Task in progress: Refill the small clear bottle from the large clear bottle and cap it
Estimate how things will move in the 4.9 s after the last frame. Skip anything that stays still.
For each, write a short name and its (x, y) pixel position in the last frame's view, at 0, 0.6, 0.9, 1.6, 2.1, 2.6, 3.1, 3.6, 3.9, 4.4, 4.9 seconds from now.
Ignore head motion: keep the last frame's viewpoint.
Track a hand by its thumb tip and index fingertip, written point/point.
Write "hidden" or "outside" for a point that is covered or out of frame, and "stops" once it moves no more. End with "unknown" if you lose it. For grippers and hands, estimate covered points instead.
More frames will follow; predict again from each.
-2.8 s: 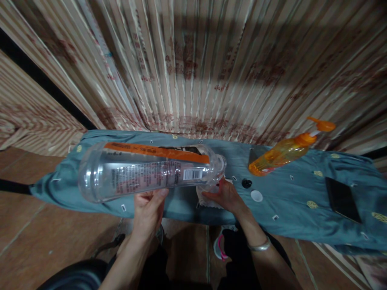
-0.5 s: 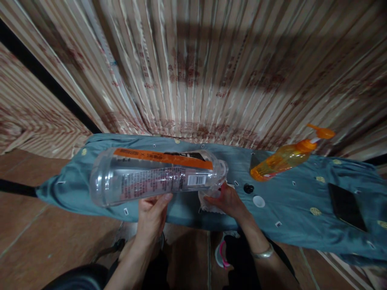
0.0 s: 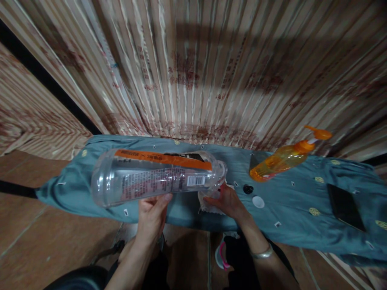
left hand: (172, 192)/(166, 201) (172, 191)/(167, 195) (171, 191)/(167, 191) (171, 191)/(168, 192) (172, 191)/(168, 192) (172, 191)/(168, 194) (172, 190)/(169, 191) (173, 190)/(168, 192) (172, 191)/(168, 195) (172, 192)/(167, 197) (171, 192)/(168, 193)

